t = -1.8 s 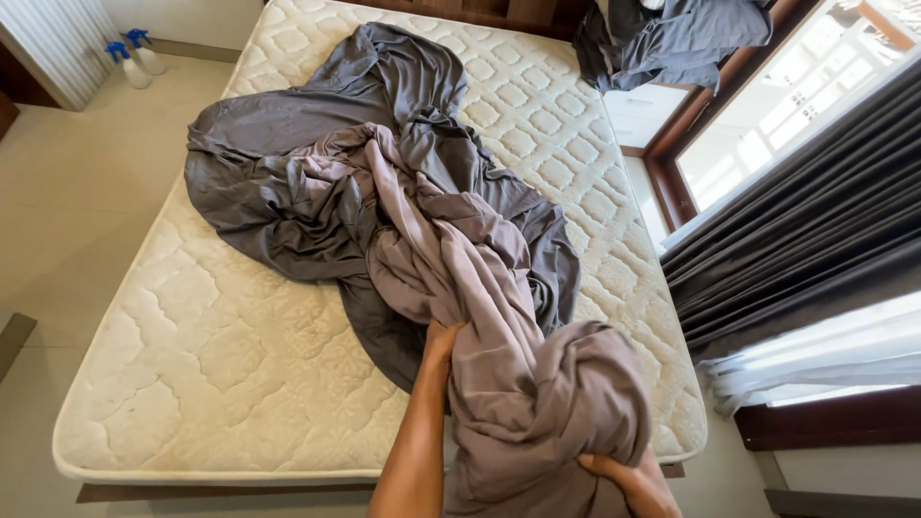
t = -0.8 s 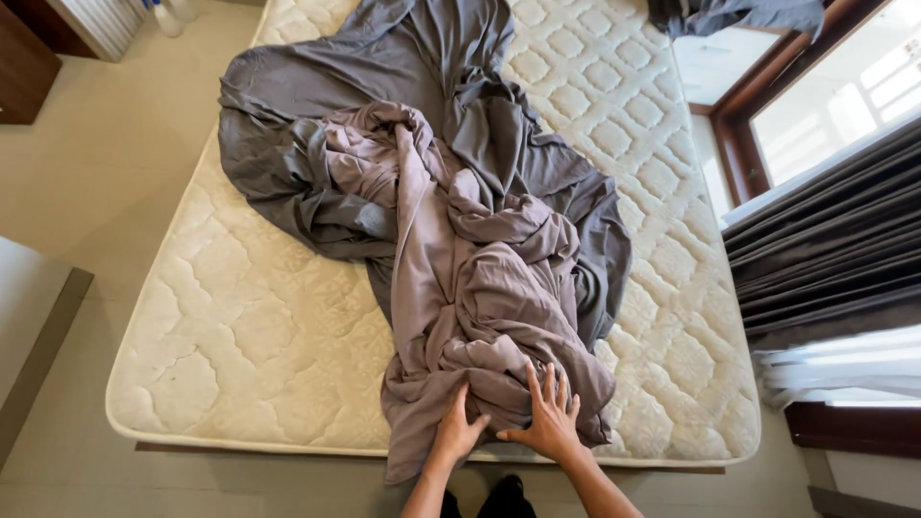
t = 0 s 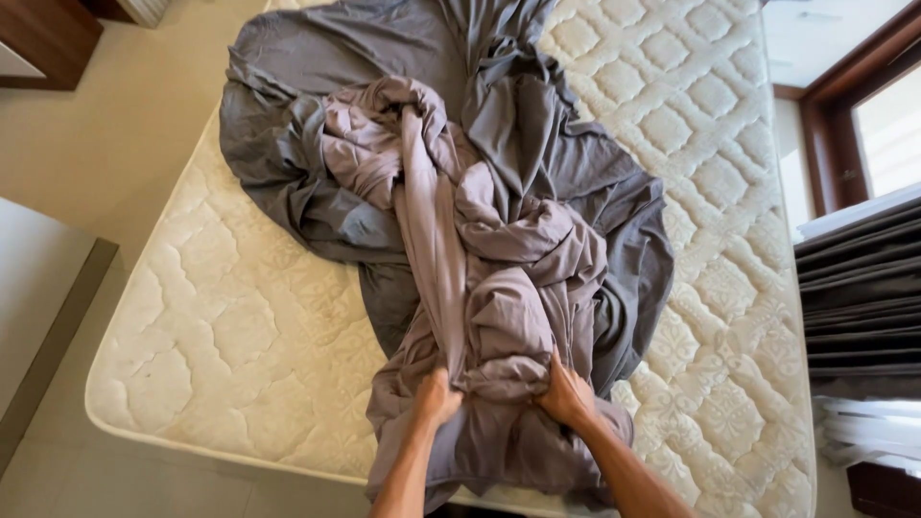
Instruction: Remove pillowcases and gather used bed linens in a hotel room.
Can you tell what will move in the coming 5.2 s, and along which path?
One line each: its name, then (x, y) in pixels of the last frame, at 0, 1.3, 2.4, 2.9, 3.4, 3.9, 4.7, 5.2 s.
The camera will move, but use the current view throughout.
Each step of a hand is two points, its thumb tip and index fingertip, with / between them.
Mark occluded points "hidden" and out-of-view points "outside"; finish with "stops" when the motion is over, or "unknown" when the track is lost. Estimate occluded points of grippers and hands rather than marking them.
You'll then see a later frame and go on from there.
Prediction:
mauve duvet cover: (485, 295) (469, 330) (395, 356) (377, 420) (409, 333) (496, 288) (424, 317) (414, 304)
left hand: (456, 393)/(445, 372) (459, 448)/(478, 430) (427, 443)/(280, 427) outside (380, 447)/(273, 400) (369, 358)/(346, 325) (482, 335)/(467, 316) (432, 340)/(447, 329)
right hand: (530, 398)/(558, 347) (576, 431)/(546, 399) (403, 288)/(368, 252) (411, 404)/(368, 362) (536, 229)/(492, 163) (757, 207)/(757, 148) (520, 346)/(513, 323) (448, 366)/(490, 314)

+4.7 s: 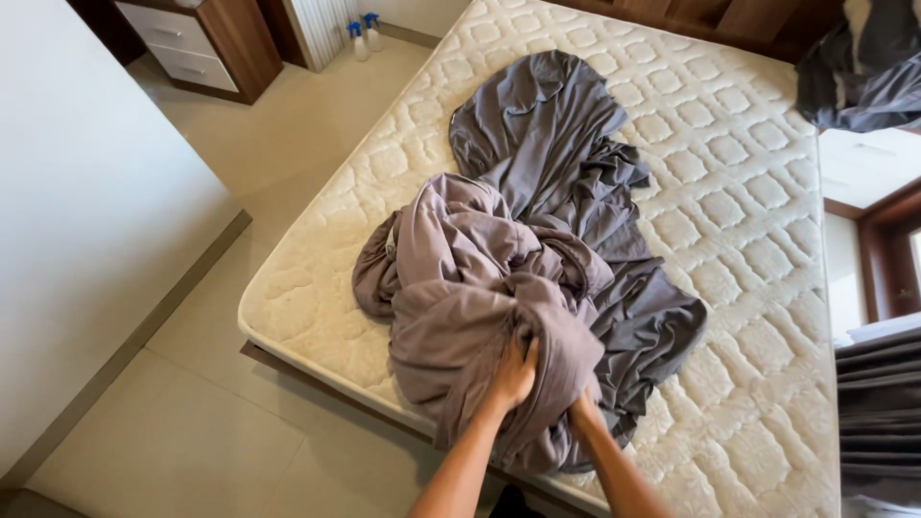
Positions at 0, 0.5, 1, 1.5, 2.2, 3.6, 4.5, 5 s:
mauve duvet cover: (486, 317) (477, 309) (480, 314) (441, 275) (165, 158) (480, 347) (523, 370) (660, 374)
dark gray bed sheet: (583, 201) (583, 201) (583, 201) (583, 201) (583, 201) (583, 201) (418, 254) (415, 265)
left hand: (532, 340)/(521, 327) (486, 342)/(500, 338) (447, 258)/(412, 241) (401, 198)/(391, 164) outside (420, 343)/(408, 354) (420, 369)/(399, 373) (346, 383)/(337, 390)
right hand: (562, 359)/(559, 341) (495, 367)/(539, 333) (505, 364)/(549, 317) (496, 277)/(502, 222) (274, 142)/(253, 59) (501, 321)/(557, 289) (607, 345)/(618, 320) (793, 338)/(810, 325)

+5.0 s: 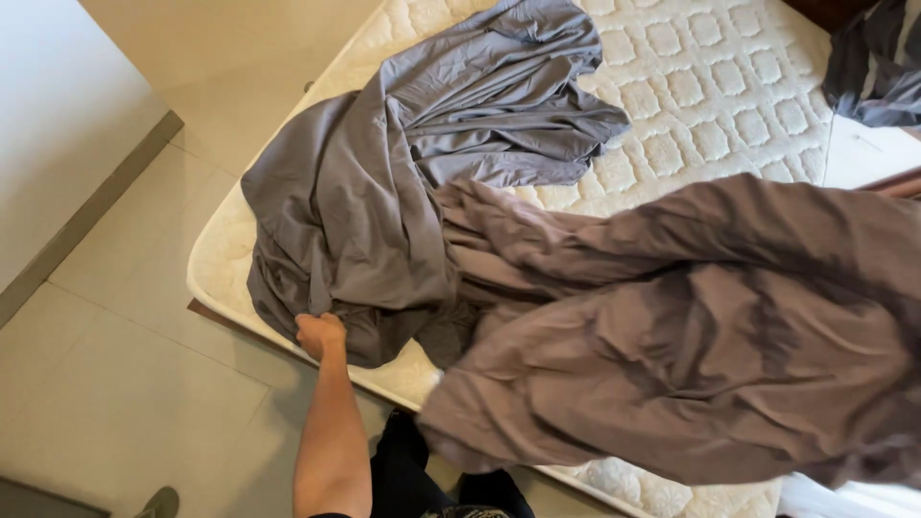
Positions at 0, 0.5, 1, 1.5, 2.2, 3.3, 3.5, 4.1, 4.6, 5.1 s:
mauve duvet cover: (669, 331) (656, 331) (634, 307) (626, 285) (651, 280) hidden hidden hidden outside outside
dark gray bed sheet: (403, 180) (401, 138) stops
left hand: (327, 314)/(317, 320) (527, 329)/(495, 300) (523, 280)/(496, 251) (533, 194)/(541, 196) (617, 297)/(586, 269) outside outside outside outside outside
right hand: (823, 314)/(843, 303) (699, 369)/(714, 335) (646, 367)/(674, 312) (611, 333)/(624, 302) (654, 284)/(657, 257) unknown

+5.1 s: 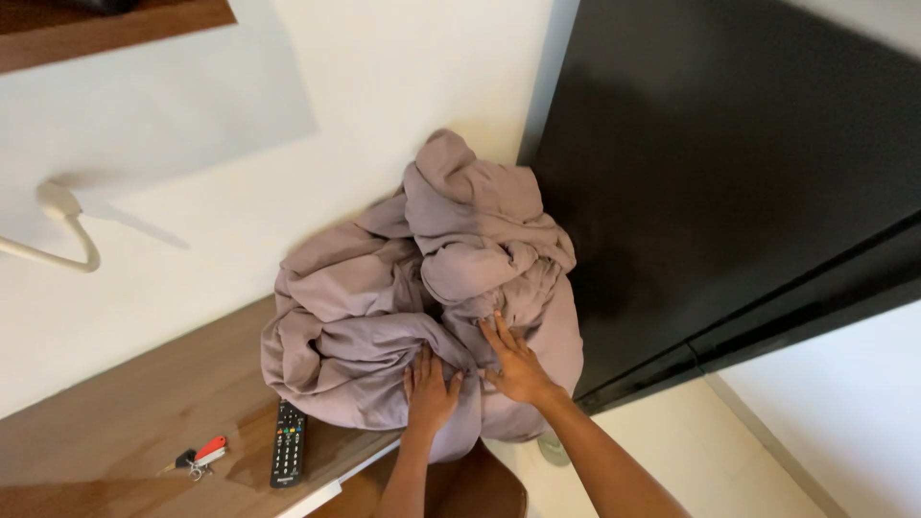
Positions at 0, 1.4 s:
left hand: (457, 374)/(434, 349) outside
right hand: (483, 377)/(483, 322) outside

